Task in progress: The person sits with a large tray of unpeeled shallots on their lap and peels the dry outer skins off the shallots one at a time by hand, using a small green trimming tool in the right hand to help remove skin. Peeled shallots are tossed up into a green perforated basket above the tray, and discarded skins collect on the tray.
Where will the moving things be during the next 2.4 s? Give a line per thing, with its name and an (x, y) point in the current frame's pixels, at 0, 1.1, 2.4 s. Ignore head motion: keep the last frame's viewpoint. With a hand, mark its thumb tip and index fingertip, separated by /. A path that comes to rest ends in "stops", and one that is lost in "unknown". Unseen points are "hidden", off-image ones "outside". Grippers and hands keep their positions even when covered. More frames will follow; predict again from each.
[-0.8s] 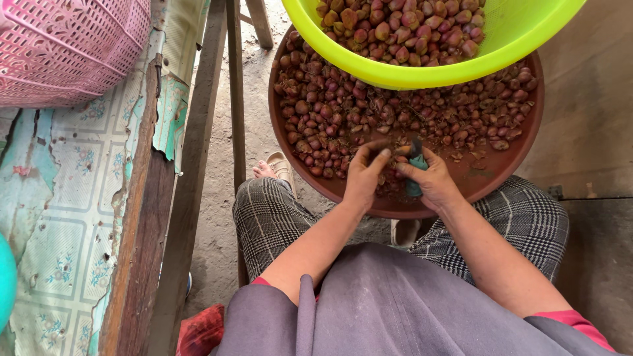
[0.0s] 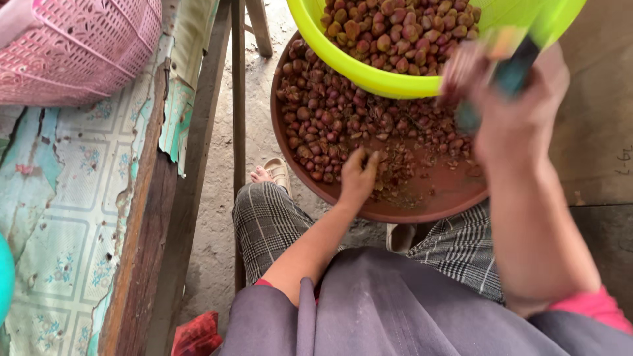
small green trimming tool: (509, 74) (407, 166) hidden
left hand: (375, 152)/(374, 156) (381, 166)/(380, 164) (388, 170)/(383, 163)
right hand: (468, 84)/(480, 75) (389, 168)/(393, 161) (398, 163)/(395, 157)

